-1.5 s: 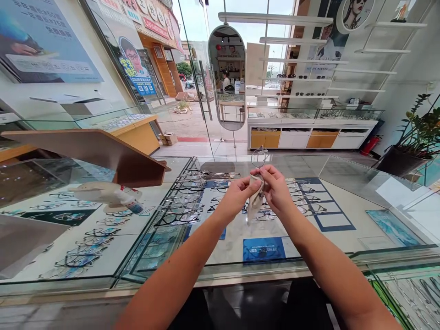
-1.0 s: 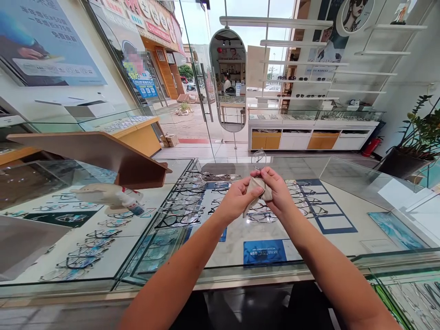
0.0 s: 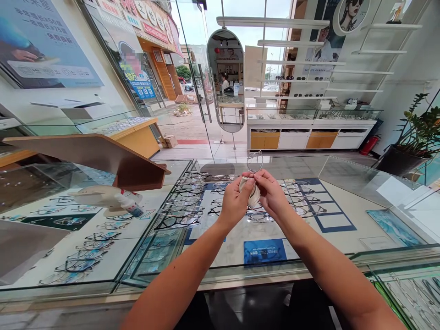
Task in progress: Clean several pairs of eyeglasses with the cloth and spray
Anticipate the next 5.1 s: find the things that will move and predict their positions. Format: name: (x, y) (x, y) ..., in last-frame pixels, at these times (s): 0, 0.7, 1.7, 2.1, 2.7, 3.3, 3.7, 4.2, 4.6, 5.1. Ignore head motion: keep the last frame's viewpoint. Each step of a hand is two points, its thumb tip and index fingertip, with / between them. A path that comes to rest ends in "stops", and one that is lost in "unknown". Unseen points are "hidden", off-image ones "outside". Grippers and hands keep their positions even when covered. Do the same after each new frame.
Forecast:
thin round metal-framed eyeglasses: (255, 176) (259, 175) (258, 174) (256, 175) (258, 174) (260, 170) (247, 175) (243, 179) (246, 182) (241, 187)
beige cleaning cloth: (252, 192) (258, 192) (258, 190) (254, 194) (253, 190) (255, 190) (240, 189) (239, 188) (243, 188) (239, 194)
left hand: (256, 178)/(257, 182) (266, 191)/(264, 183) (265, 190)/(264, 187) (253, 177)/(258, 183) (259, 184)/(260, 178) (252, 176)/(258, 180) (235, 165)/(242, 170) (240, 167)/(243, 177) (248, 178)/(246, 173) (242, 170)/(238, 182)
right hand: (255, 174)/(257, 180) (260, 172)/(262, 177) (261, 171)/(261, 175) (256, 175)/(258, 178) (258, 174)/(258, 177) (262, 169)/(263, 173) (252, 179)/(253, 182) (246, 185)/(249, 189) (249, 182)/(250, 188) (243, 189)/(243, 192)

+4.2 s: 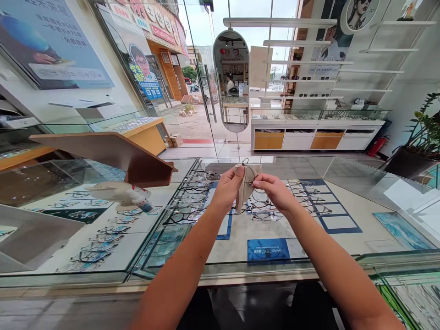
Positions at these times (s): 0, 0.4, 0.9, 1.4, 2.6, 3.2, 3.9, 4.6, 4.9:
thin round metal-framed eyeglasses: (249, 177) (252, 180) (247, 185) (252, 183) (250, 180) (259, 178) (263, 173) (260, 173) (260, 174)
beige cleaning cloth: (245, 186) (249, 186) (245, 192) (248, 186) (247, 188) (249, 187) (254, 186) (256, 195) (257, 197)
left hand: (246, 165)/(249, 175) (254, 176)/(252, 171) (249, 168)/(244, 180) (256, 179)/(251, 173) (241, 163)/(244, 170) (246, 170)/(246, 168) (252, 172)/(249, 177) (258, 178)/(255, 177) (256, 178)/(258, 177)
right hand: (252, 183)/(255, 187) (255, 180)/(256, 186) (249, 187)/(248, 190) (254, 181)/(254, 187) (252, 179)/(252, 186) (260, 175)/(262, 183) (268, 168)/(265, 176) (265, 170)/(263, 174) (263, 170)/(262, 175)

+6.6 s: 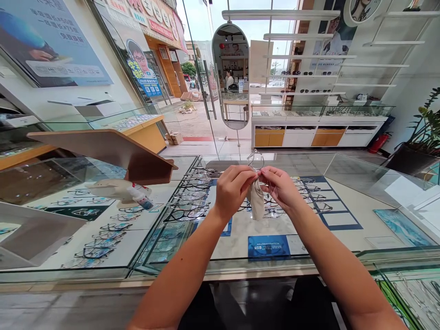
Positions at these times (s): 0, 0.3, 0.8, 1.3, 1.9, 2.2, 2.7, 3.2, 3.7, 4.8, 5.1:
thin round metal-framed eyeglasses: (257, 172) (257, 173) (256, 173) (260, 171) (258, 174) (262, 172) (267, 171) (268, 169) (267, 169) (246, 156) (249, 157)
beige cleaning cloth: (256, 198) (256, 197) (256, 197) (255, 193) (256, 193) (260, 192) (262, 190) (261, 189) (261, 190) (253, 177) (253, 178)
left hand: (255, 177)/(256, 177) (255, 178)/(258, 179) (255, 175)/(254, 177) (251, 172)/(246, 167) (253, 175)/(249, 172) (255, 177)/(252, 175) (263, 183)/(260, 179) (266, 179)/(256, 177) (267, 181)/(266, 174) (256, 170)/(254, 169) (257, 172)/(256, 171)

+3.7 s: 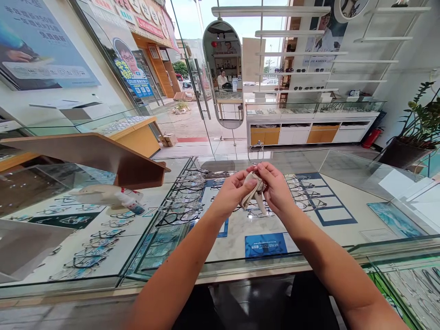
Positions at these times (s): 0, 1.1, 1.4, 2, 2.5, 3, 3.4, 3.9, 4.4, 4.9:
thin round metal-framed eyeglasses: (258, 169) (237, 156) (241, 157) (250, 165) (252, 169) (259, 167) (256, 167) stops
beige cleaning cloth: (254, 190) (245, 177) (245, 178) (249, 185) (246, 194) (253, 189) (254, 186) (250, 187) (257, 190) (255, 188)
left hand: (259, 180)/(259, 174) (248, 170)/(246, 168) (249, 172)/(249, 171) (253, 178)/(253, 177) (256, 183)/(256, 184) (260, 182)/(256, 179) (262, 185)/(262, 184) (259, 180)/(258, 173) (256, 178)/(261, 184) (260, 180)/(260, 176)

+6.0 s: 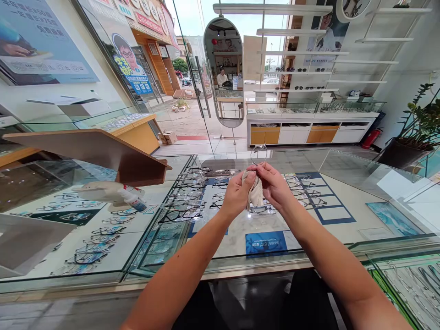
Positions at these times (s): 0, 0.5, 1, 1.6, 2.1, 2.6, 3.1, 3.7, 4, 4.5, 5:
thin round metal-framed eyeglasses: (258, 169) (261, 163) (248, 169) (247, 171) (247, 173) (247, 172) (247, 174) (242, 178) (246, 176) (246, 179) (257, 174)
beige cleaning cloth: (254, 190) (245, 177) (241, 179) (239, 179) (241, 181) (241, 178) (243, 176) (238, 180) (243, 181) stops
left hand: (256, 172)/(259, 175) (235, 159)/(244, 164) (235, 158)/(245, 165) (231, 158)/(232, 167) (240, 161)/(244, 171) (243, 163)/(244, 166) (252, 174)/(248, 170) (247, 166)/(240, 177) (245, 165)/(245, 173) (248, 168)/(240, 177) (237, 158)/(247, 166)
right hand: (257, 166)/(258, 171) (262, 163)/(263, 168) (253, 171)/(255, 177) (251, 172)/(254, 178) (249, 176)/(253, 180) (249, 174)/(254, 180) (250, 173)/(255, 181) (244, 180)/(253, 187) (248, 176)/(255, 183) (245, 179)/(250, 186) (255, 168)/(259, 175)

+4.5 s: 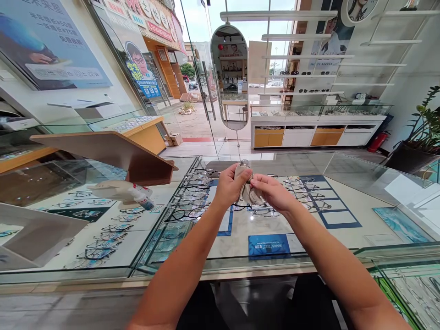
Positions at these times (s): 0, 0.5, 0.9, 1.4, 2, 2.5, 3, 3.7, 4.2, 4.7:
thin round metal-framed eyeglasses: (250, 181) (261, 175) (271, 168) (269, 172) (281, 167) (283, 160) (276, 156) (269, 158) (238, 106) (249, 106)
beige cleaning cloth: (248, 184) (249, 182) (255, 176) (251, 177) (264, 225) (258, 246) (249, 244) stops
left hand: (252, 170)/(244, 178) (242, 159)/(252, 168) (251, 168)/(248, 165) (242, 163)/(243, 166) (252, 193)/(248, 199) (243, 222)/(239, 224) (253, 169)/(247, 156) (272, 164)/(270, 142) (231, 123)/(200, 90) (239, 124)/(209, 97)
right hand: (249, 180)/(254, 188) (260, 169)/(263, 176) (272, 161)/(273, 168) (270, 164)/(271, 173) (283, 159)/(284, 166) (290, 155)/(285, 161) (281, 157)/(281, 164) (278, 157)/(275, 166) (264, 133)/(283, 83) (275, 125)/(289, 92)

